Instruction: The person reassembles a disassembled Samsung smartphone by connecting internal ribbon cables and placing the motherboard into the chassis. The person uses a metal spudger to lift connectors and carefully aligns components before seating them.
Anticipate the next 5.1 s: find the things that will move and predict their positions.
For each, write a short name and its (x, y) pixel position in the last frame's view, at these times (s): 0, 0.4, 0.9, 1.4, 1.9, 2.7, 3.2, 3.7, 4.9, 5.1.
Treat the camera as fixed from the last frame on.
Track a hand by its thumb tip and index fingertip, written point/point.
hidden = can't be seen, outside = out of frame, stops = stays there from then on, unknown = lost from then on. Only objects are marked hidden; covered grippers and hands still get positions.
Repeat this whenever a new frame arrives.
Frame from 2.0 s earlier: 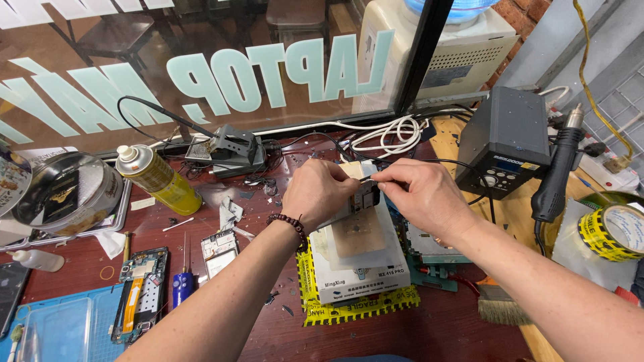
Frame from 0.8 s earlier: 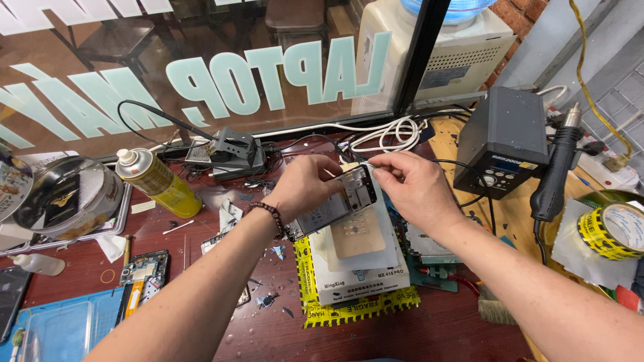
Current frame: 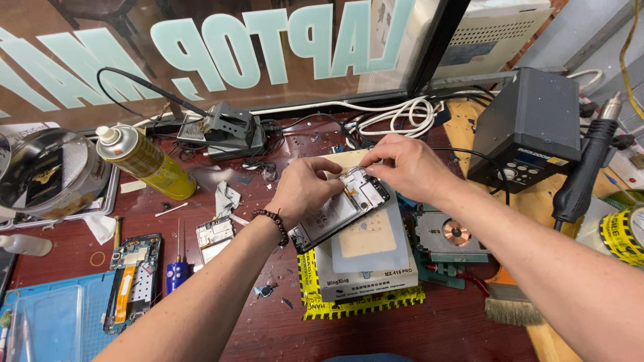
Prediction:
left hand: (340, 185)/(336, 172) (341, 186)/(340, 179) (340, 181)/(340, 178) (339, 180)/(338, 179) (335, 181)/(335, 179) (329, 193)/(334, 183) (345, 194)/(344, 176) stops

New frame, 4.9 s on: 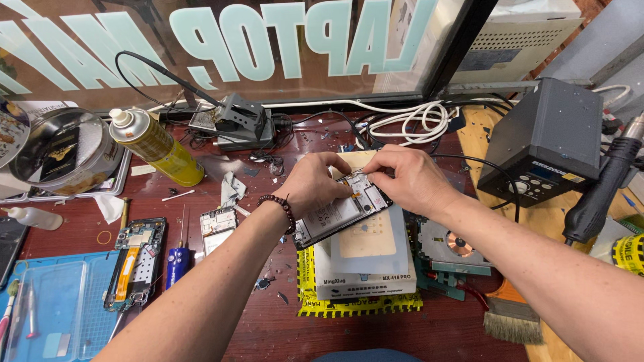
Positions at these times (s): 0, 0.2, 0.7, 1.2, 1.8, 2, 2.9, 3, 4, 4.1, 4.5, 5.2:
black-edged phone chassis with battery: (342, 210) (343, 210) (342, 210) (340, 209) (340, 210) (337, 207) (328, 181) (346, 188) (361, 202) stops
curved metal tweezers: (358, 172) (358, 172) (356, 172) (360, 170) (359, 170) (384, 152) (412, 197) (413, 196) (403, 194) (402, 193) (401, 191) (410, 210)
translucent silicone pad with tan centre: (367, 238) (367, 238) (367, 238) (367, 238) (367, 238) (367, 238) (367, 211) (371, 212) (367, 222) stops
left hand: (352, 194)/(347, 178) (351, 195)/(348, 178) (350, 195)/(347, 179) (350, 194)/(347, 177) (348, 196)/(345, 179) (337, 195)/(345, 177) (319, 164)/(330, 163) (333, 173)/(336, 167) (343, 192)/(340, 183) (343, 192)/(337, 182) (342, 193)/(331, 178) (346, 196)/(335, 183)
right hand: (371, 176)/(370, 172) (372, 177)/(370, 172) (372, 175)/(369, 172) (374, 176)/(371, 173) (373, 175)/(370, 173) (393, 162)/(392, 157) (392, 203)/(393, 206) (391, 199)/(391, 202) (382, 197)/(383, 195) (382, 198)/(385, 196) (381, 199)/(383, 197) (385, 226)/(386, 216)

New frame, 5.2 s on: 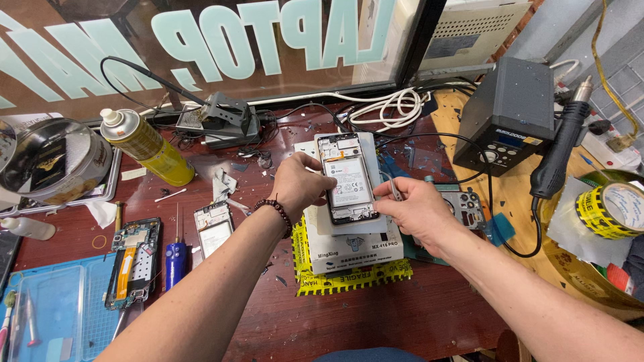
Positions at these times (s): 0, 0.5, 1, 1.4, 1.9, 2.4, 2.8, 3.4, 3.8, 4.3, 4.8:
black-edged phone chassis with battery: (346, 178) (345, 178) (348, 178) (328, 170) stops
curved metal tweezers: (394, 189) (386, 198) (395, 169) (353, 171) (334, 184) (323, 161) (305, 148) (324, 131) (328, 143) (326, 147) (323, 149)
worn phone screen assembly with battery: (215, 229) (215, 229) (215, 229) (215, 229) (221, 233) (209, 225) (99, 230) (154, 203) (199, 160) (190, 163) (192, 162)
left hand: (334, 183)/(322, 172) (335, 182)/(322, 172) (345, 172)/(339, 180) (312, 191)/(313, 199) (252, 231)/(211, 230) (235, 218)/(242, 215) (261, 187)/(283, 183) (257, 160)/(292, 155) (248, 131)/(283, 128) (249, 133)/(283, 128) (248, 134)/(280, 131)
right hand: (373, 206)/(373, 198) (363, 218)/(373, 183) (391, 175)/(382, 170) (349, 181)/(338, 176) (334, 197)/(325, 189) (328, 174)/(313, 173) (311, 159)/(295, 157) (329, 139)/(312, 141) (331, 154)/(315, 154) (326, 161)/(311, 157) (323, 160)/(310, 161)

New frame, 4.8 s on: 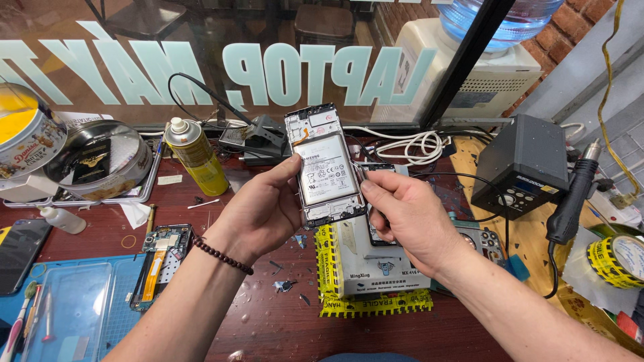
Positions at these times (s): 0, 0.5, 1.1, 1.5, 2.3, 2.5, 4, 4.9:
curved metal tweezers: (362, 175) (355, 183) (346, 199) (260, 216) (255, 214) (256, 211) (306, 273) (290, 280)
worn phone screen assembly with battery: (324, 165) (319, 174) (296, 190) (135, 253) (39, 246) (37, 240) (87, 285) (125, 288)
left hand: (296, 154)/(323, 155) (317, 185)/(324, 165) (303, 192)/(309, 172) (168, 246)/(171, 229) (111, 227)/(146, 215) (111, 225)/(145, 212) (153, 277)/(96, 266) (192, 248)/(164, 224)
right hand: (363, 185)/(347, 185) (359, 197)/(344, 197) (331, 209)/(335, 220) (271, 221)/(284, 243) (270, 222)/(276, 237) (271, 220)/(277, 235) (301, 261)/(306, 256) (294, 249)/(292, 244)

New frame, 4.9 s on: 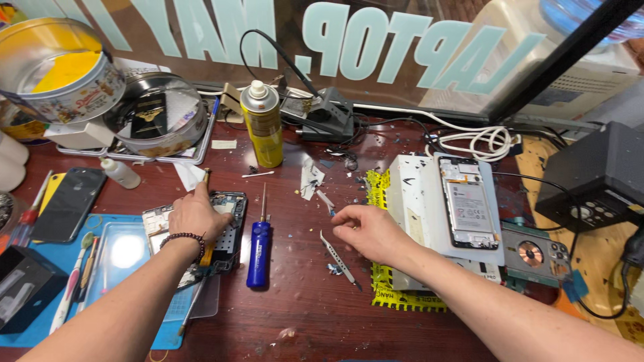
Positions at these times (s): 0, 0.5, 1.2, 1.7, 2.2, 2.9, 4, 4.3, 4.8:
motherboard with orange ribbon cable: (216, 216) (217, 215) (269, 136) (474, 118) (516, 153) (501, 170) (477, 174) (474, 174) (462, 176)
left hand: (228, 216)/(202, 188) (218, 206)/(180, 179) (233, 151)/(222, 113) (404, 133)/(382, 76) (452, 120)/(436, 125) (438, 156)/(453, 185) (424, 211)/(427, 191) (429, 224)/(429, 197) (434, 217)/(428, 191)
right hand: (338, 233)/(334, 227) (350, 229)/(343, 227) (357, 182)/(348, 175) (443, 90)/(427, 112) (494, 126)/(485, 121) (499, 138)/(489, 137) (470, 146)/(467, 144) (466, 142)/(463, 140) (442, 149)/(440, 148)

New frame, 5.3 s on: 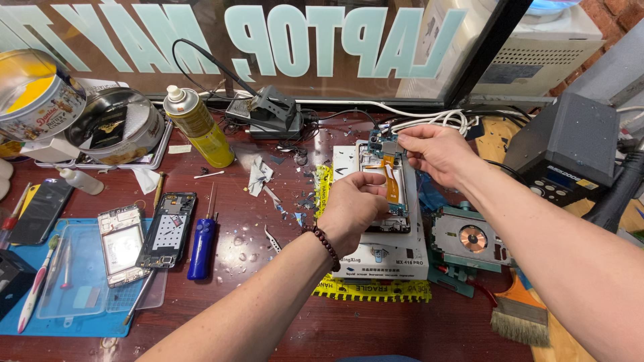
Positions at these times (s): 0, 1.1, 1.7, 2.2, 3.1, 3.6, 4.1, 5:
motherboard with orange ribbon cable: (387, 166) (384, 173) (382, 173) (382, 174) (375, 179) (381, 185) (384, 182) (388, 175)
left hand: (389, 206)/(387, 183) (387, 217)/(386, 192) (385, 219)/(382, 192) (381, 217)/(379, 192) (369, 145)/(363, 145) (376, 154)/(369, 152) (379, 148)/(366, 143) (377, 214)/(375, 203)
right hand: (402, 137)/(400, 135) (390, 147)/(389, 143) (387, 150)/(388, 142) (386, 154)/(389, 142) (382, 160)/(383, 149) (388, 162)/(388, 154) (390, 160)/(390, 150) (426, 211)/(425, 207)

